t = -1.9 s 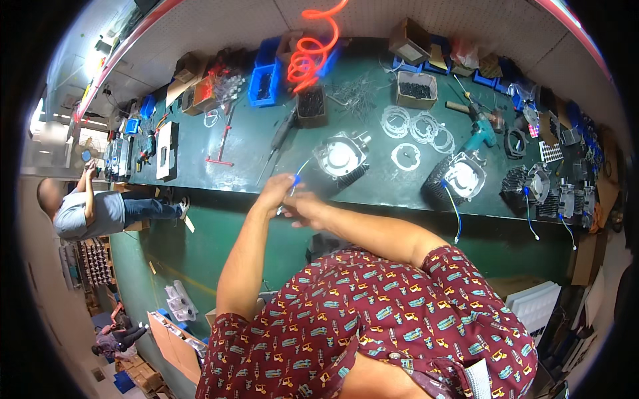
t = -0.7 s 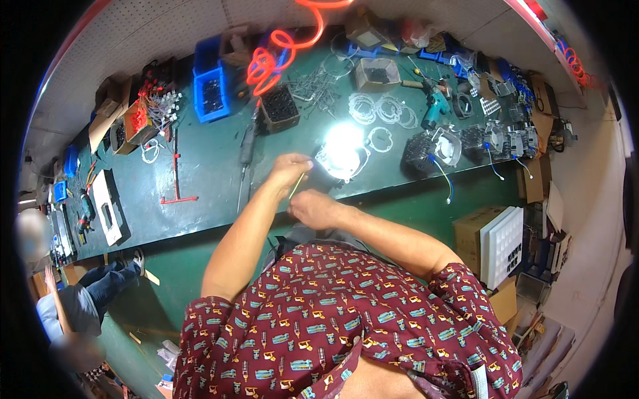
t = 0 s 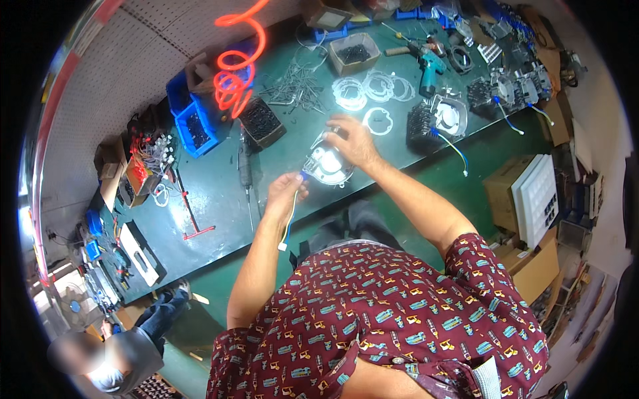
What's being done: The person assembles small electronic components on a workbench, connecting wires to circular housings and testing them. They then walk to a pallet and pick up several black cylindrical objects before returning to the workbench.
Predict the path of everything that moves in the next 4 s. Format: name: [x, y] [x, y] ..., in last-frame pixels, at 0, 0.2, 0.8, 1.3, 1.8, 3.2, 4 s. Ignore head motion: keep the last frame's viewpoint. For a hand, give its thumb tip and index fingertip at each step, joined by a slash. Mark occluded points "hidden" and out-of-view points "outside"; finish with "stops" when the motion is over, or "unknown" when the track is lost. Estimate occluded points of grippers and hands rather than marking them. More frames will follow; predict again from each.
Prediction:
finned round metal housing: [327, 164] [326, 166] [325, 165] [324, 170] [320, 178] [326, 168] [328, 166]
wired probe with blue cap and white connector: [295, 202] [308, 210] [296, 213] [293, 221] [294, 229] [300, 195] [303, 194]
left hand: [300, 176]/[301, 176] [300, 182]/[299, 178] [298, 183]/[298, 178] [296, 193]/[295, 185] [292, 197]/[293, 192] [301, 193]/[301, 196] [299, 188]/[298, 198]
right hand: [327, 138]/[330, 124] [324, 140]/[327, 128] [323, 138]/[324, 128] [321, 145]/[322, 133] [316, 153]/[318, 140] [321, 141]/[324, 131] [321, 141]/[324, 130]

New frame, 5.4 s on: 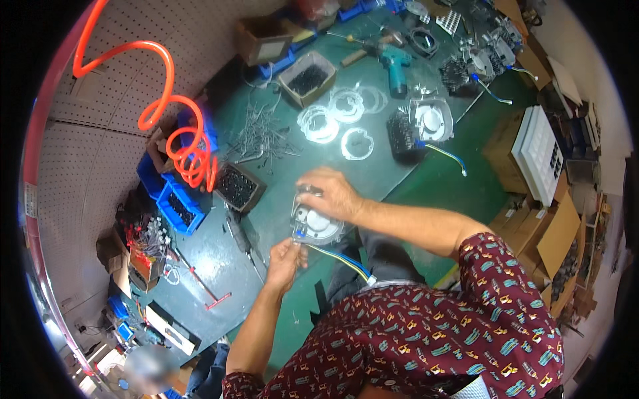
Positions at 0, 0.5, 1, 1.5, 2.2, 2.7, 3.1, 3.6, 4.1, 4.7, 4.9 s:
finned round metal housing: [319, 219] [325, 210] [323, 212] [322, 215] [333, 214] [339, 187] [307, 182] [298, 188] [305, 204] stops
wired probe with blue cap and white connector: [332, 254] [341, 246] [337, 235] [340, 246] [346, 244] [353, 232] hidden hidden hidden [311, 241] [311, 241]
bunch of gray ring gaskets: [422, 42] [422, 42] [422, 42] [422, 42] [422, 42] [422, 42] [422, 42] [422, 42] [422, 42] [422, 42] [416, 20]
left hand: [298, 241]/[304, 244] [306, 239]/[312, 244] [312, 240]/[308, 237] [308, 241]/[312, 240] [312, 244]/[321, 242] [312, 214]/[305, 204] [286, 204]/[285, 194] [276, 208]/[272, 199] [265, 213]/[255, 200] [357, 195]/[355, 191] [364, 178]/[361, 174]
right hand: [302, 198]/[302, 183] [302, 199]/[299, 183] [299, 197]/[297, 182] [300, 197]/[298, 183] [305, 201]/[300, 187] [335, 185]/[332, 158] [320, 192]/[317, 162] [332, 191]/[332, 165] [403, 61]/[406, 55] [394, 45]/[394, 45] [398, 34]/[399, 33]

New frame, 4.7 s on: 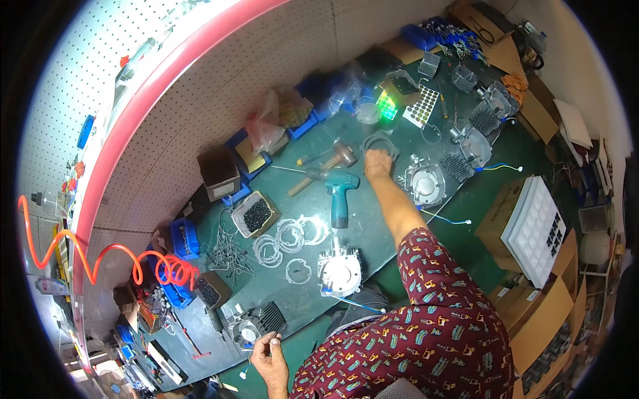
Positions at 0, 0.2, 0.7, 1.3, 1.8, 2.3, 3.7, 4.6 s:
bunch of gray ring gaskets: [379, 148] [380, 144] [311, 226] [205, 398] [208, 398] [210, 386] [229, 367] [264, 349]
thin gray ring gasket: hidden hidden hidden hidden hidden [223, 352] [235, 346] [250, 328]
left hand: [274, 339]/[275, 335] [279, 331]/[280, 326] [281, 299]/[273, 284] [245, 346]/[231, 338] [234, 354]/[224, 340] [218, 340]/[222, 327] [216, 330]/[218, 328] [249, 333]/[248, 331]
right hand: [371, 161]/[372, 159] [373, 148]/[376, 146] [350, 195]/[345, 200] [247, 333]/[243, 334] [225, 320]/[224, 328] [230, 329]/[235, 309] [248, 317]/[252, 309] [273, 334]/[278, 315]

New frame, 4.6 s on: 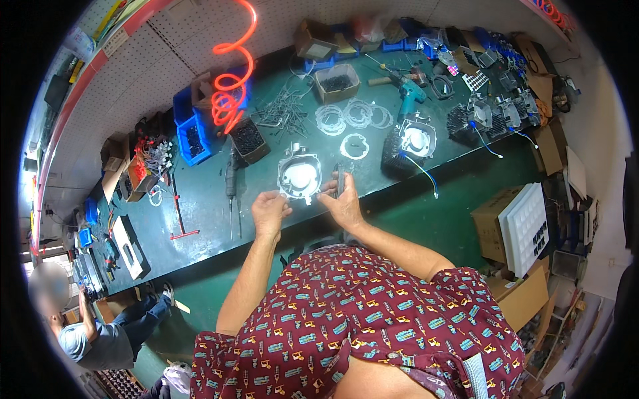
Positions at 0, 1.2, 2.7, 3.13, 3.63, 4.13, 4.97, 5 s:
bunch of gray ring gaskets: [340, 181] [431, 151] [437, 159] [479, 157] [508, 149] [508, 144] [485, 133] [485, 134]
thin gray ring gasket: hidden [433, 153] [413, 142] [419, 138] stops
thin gray ring gasket: hidden hidden hidden hidden hidden [507, 138] [472, 116] [473, 116]
left hand: [283, 195]/[280, 194] [398, 164]/[396, 158] [384, 147]/[379, 146] [441, 155]/[439, 144] [483, 154]/[478, 146] [488, 141]/[484, 145] [454, 119]/[452, 124] [454, 119]/[452, 124]
right hand: [320, 196]/[333, 175] [457, 154]/[445, 151] [422, 161]/[433, 154] [495, 158]/[488, 154] [518, 149]/[513, 146] [512, 138]/[506, 136] [476, 133]/[480, 129] [476, 133]/[480, 129]

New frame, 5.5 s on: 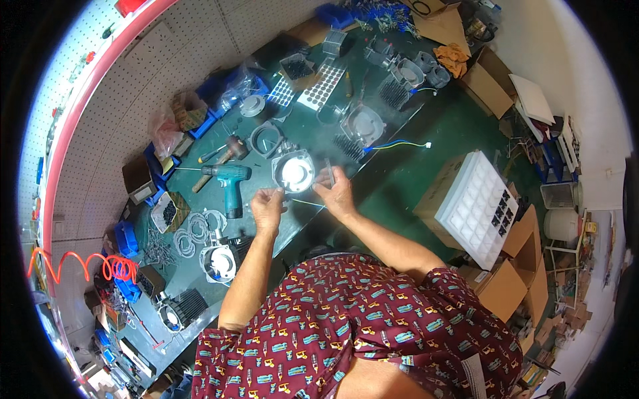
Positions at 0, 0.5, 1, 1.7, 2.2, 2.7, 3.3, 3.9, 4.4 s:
bunch of gray ring gaskets: [329, 174] [366, 169] [407, 128] [391, 122] [387, 122] [386, 123] [428, 92] [443, 69] [433, 49]
thin gray ring gasket: hidden hidden [402, 129] [362, 129] [359, 130] [357, 130] [367, 124] stops
thin gray ring gasket: hidden hidden hidden hidden hidden hidden hidden [437, 71] [412, 72]
left hand: [280, 188]/[278, 192] [308, 181]/[309, 175] [375, 148]/[372, 149] [353, 156]/[352, 158] [354, 153]/[351, 159] [353, 156]/[350, 162] [404, 121]/[399, 117] [419, 91]/[414, 93] [402, 87]/[403, 92]
right hand: [314, 185]/[322, 173] [385, 160]/[373, 158] [423, 117]/[410, 118] [380, 132]/[380, 118] [376, 134]/[377, 121] [376, 134]/[376, 122] [440, 92]/[430, 92] [445, 66]/[438, 67] [431, 42]/[425, 45]

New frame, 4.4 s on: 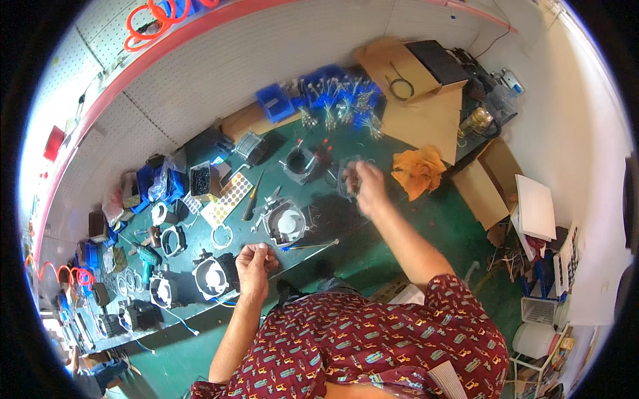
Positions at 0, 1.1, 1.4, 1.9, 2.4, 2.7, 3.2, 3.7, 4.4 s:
bunch of gray ring gaskets: [351, 179] [351, 144] [351, 144] hidden hidden hidden hidden hidden hidden
left hand: [263, 244]/[264, 250] [282, 246]/[282, 251] [283, 244]/[279, 249] [300, 282]/[295, 275] [202, 353]/[200, 347] [185, 369]/[184, 365] [183, 398]/[186, 398] outside outside
right hand: [359, 163]/[350, 166] [310, 232]/[312, 227] [311, 229]/[313, 224] [309, 235]/[309, 229] [194, 339]/[193, 337] [166, 358]/[167, 356] [135, 387]/[136, 385] [138, 343]/[139, 338] [123, 390]/[124, 388]

